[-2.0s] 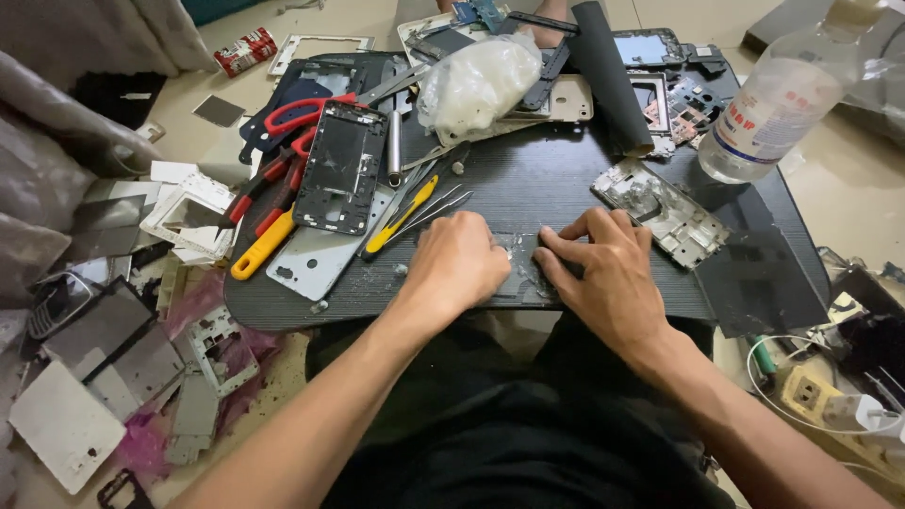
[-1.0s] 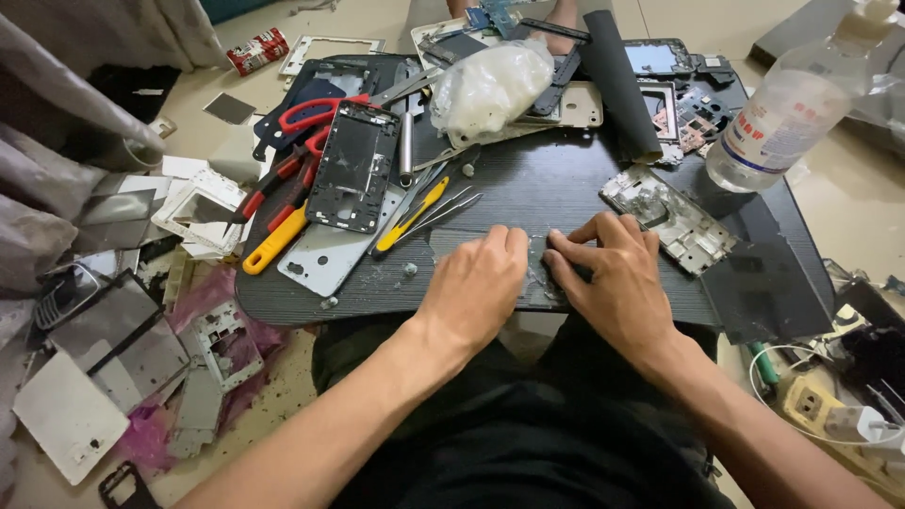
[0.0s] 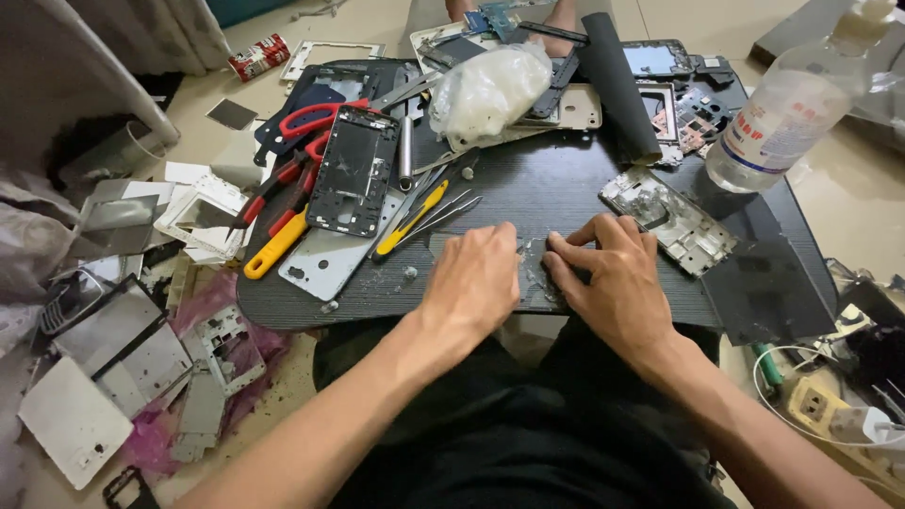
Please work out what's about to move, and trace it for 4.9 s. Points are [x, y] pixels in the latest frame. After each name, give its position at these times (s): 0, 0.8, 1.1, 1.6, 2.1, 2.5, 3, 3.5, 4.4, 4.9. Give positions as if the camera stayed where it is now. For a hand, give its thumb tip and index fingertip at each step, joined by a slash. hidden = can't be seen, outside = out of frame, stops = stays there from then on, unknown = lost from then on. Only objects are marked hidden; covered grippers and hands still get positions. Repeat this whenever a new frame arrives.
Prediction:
double-edge razor blade: [513, 257] [505, 253] [513, 255] [510, 250] [507, 245] [505, 241] [516, 250] [515, 249] [514, 249] hidden
left hand: [506, 256]/[503, 262] [500, 258]/[487, 265] [501, 264]/[496, 286] [505, 259]/[496, 273] [511, 260]/[515, 260] [503, 254]/[491, 257] [504, 250]/[498, 272] [506, 254]/[500, 272] [504, 254]/[497, 261] [510, 256]/[503, 271]

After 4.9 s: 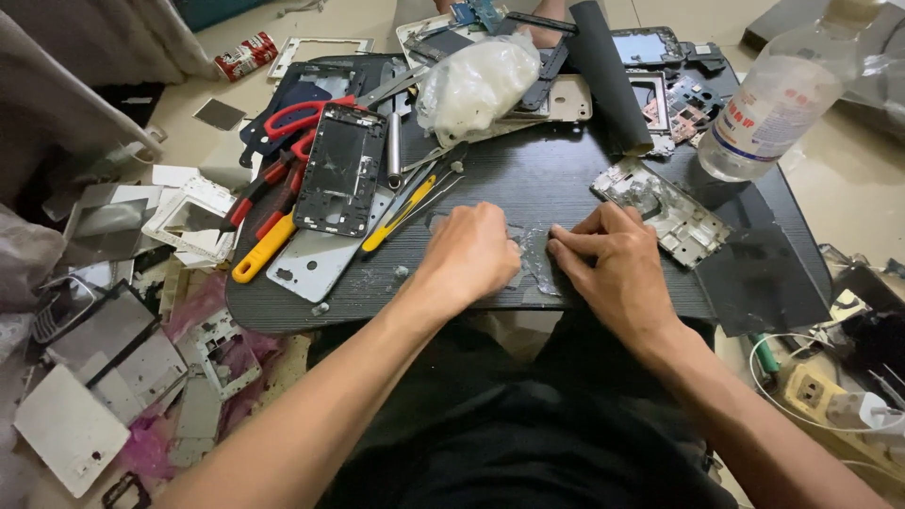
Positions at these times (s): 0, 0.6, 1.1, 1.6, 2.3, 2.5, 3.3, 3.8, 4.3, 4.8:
metal tweezers: [424, 202] [424, 202] [424, 202] [435, 173] [431, 182] [432, 217] [485, 254] [479, 263] [477, 260] [486, 261]
left hand: [502, 249]/[495, 264] [500, 247]/[515, 248] [489, 222]/[481, 214] [436, 189]/[431, 185] [437, 204]/[428, 199] [460, 229]/[451, 226] [496, 260]/[487, 267] [498, 266]/[494, 277] [497, 269]/[485, 277] [512, 270]/[497, 268]
right hand: [554, 247]/[550, 227] [557, 243]/[550, 227] [553, 243]/[552, 224] [603, 221]/[605, 174] [563, 230]/[558, 219] [563, 238]/[556, 226] [551, 245]/[548, 231] [552, 244]/[546, 228] [552, 256]/[545, 223] [560, 250]/[557, 239]

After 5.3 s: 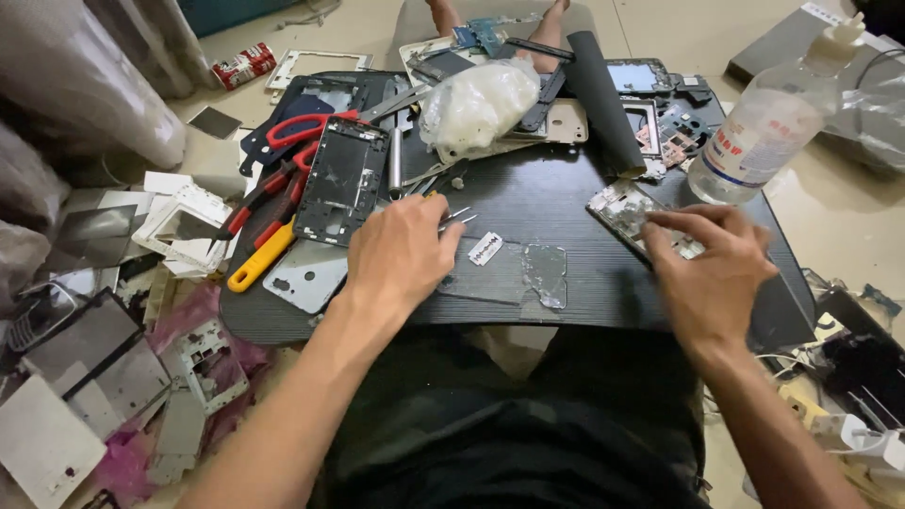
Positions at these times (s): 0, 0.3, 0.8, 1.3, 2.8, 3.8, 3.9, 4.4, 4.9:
double-edge razor blade: [485, 249] [485, 249] [485, 249] [494, 249] [507, 237] [516, 235] [516, 235] [523, 238] [517, 233]
clear phone screen glass: [499, 271] [499, 271] [499, 271] [499, 271] [499, 271] [499, 271] [499, 271] [499, 271] [520, 273]
metal tweezers: [452, 221] [465, 196] [456, 204] stops
left hand: [455, 226]/[435, 225] [459, 203]/[448, 196] [464, 222]/[457, 218] [484, 255]/[475, 245] [496, 239]/[493, 247] [506, 233]/[500, 243] stops
right hand: [644, 227]/[652, 221] [669, 229]/[679, 204] [610, 245]/[625, 227] [520, 293]/[539, 249] [551, 259]/[558, 244] [546, 273]/[561, 247] [545, 275]/[561, 248] [549, 273]/[558, 249] [553, 261]/[558, 237]

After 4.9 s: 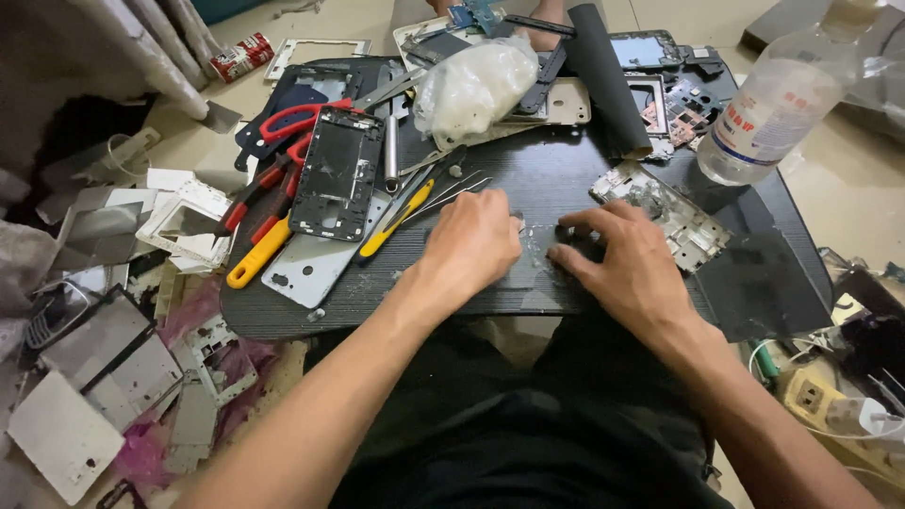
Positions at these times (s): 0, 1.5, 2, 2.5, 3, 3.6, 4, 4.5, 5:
double-edge razor blade: [518, 222] [514, 228] [513, 231] [512, 233] [506, 227] [498, 218] stops
green-handled soldering iron: [764, 356] [764, 356] [764, 356] [764, 356] [764, 356] [764, 356] [764, 356] [764, 356] [777, 337]
left hand: [513, 225]/[497, 233] [506, 235]/[495, 240] [495, 233]/[502, 231] [499, 236]/[492, 257] [499, 221]/[491, 232] [488, 220]/[476, 221] [489, 208]/[487, 199] [608, 225]/[562, 140] [631, 204]/[585, 242]
right hand: [556, 250]/[561, 225] [531, 262]/[550, 219] [531, 262]/[552, 218] [529, 263]/[552, 219] [532, 264]/[552, 219] [523, 230]/[536, 223] [533, 226]/[520, 215] [738, 164]/[573, 156] [791, 246]/[784, 313]

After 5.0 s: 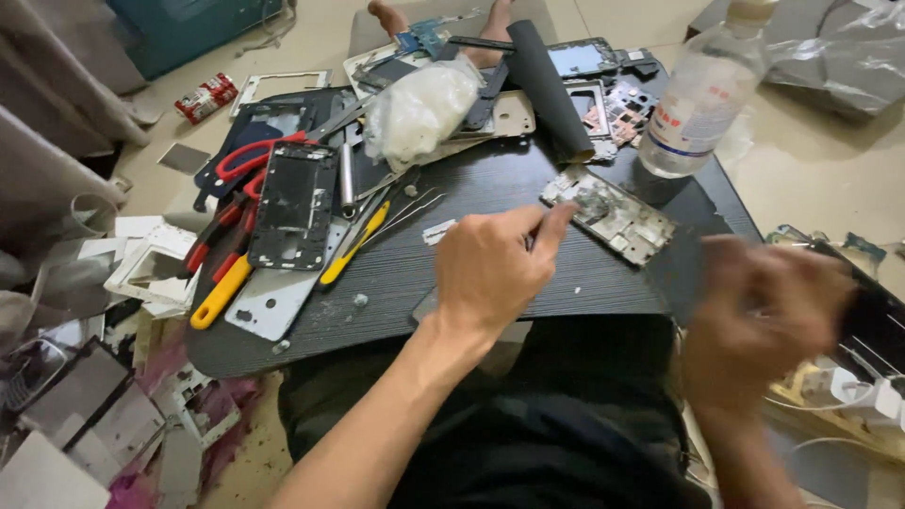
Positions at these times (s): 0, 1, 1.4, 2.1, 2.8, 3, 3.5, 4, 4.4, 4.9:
green-handled soldering iron: [745, 320] [769, 292] [878, 247] [621, 214] [608, 205] [606, 207] [610, 204] [603, 203] [585, 197] [588, 202]
left hand: [566, 210]/[530, 250] [626, 240]/[627, 228] [717, 299]/[705, 280] [649, 240]/[651, 256] [628, 231]/[632, 241] [625, 230]/[630, 242] [626, 228]/[628, 236] [623, 229]/[624, 240] [601, 220]/[609, 230] [593, 230]/[605, 246]
right hand: [727, 233]/[730, 298] [754, 324]/[765, 336] [854, 255]/[866, 272] [731, 286]/[738, 294] [700, 285]/[710, 288] [692, 295]/[701, 296] [691, 298]/[701, 296] [718, 277]/[729, 273] [741, 294]/[754, 288] [822, 333]/[818, 357]

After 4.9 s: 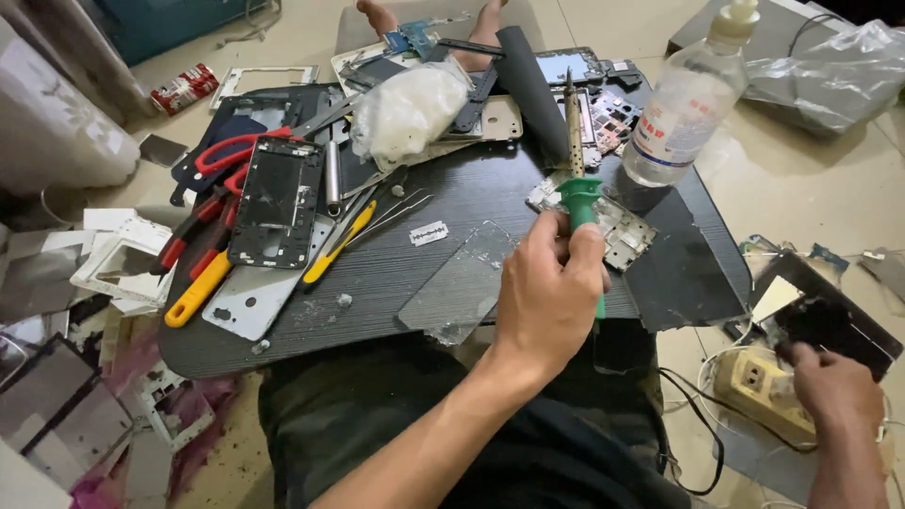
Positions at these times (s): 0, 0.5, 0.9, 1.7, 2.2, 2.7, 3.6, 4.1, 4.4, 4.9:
green-handled soldering iron: [581, 202] [574, 203] [569, 206] [578, 209] [577, 211] [574, 207] [682, 217] [657, 196] [658, 200] [650, 190]
left hand: [588, 229]/[598, 246] [582, 232]/[594, 250] [578, 232]/[588, 250] [588, 238]/[597, 253] [585, 240]/[598, 255] [605, 242]/[577, 245] [630, 323]/[632, 315] [623, 316]/[631, 299] [544, 277]/[555, 254] [540, 274]/[549, 250]
right hand: [792, 337]/[787, 360] [781, 378]/[784, 370] [797, 387]/[801, 385] [782, 378]/[781, 387] [767, 370]/[771, 374] [783, 335]/[803, 355] [729, 278]/[743, 262] [708, 236]/[720, 219] [707, 237]/[718, 223] [698, 224]/[709, 213]

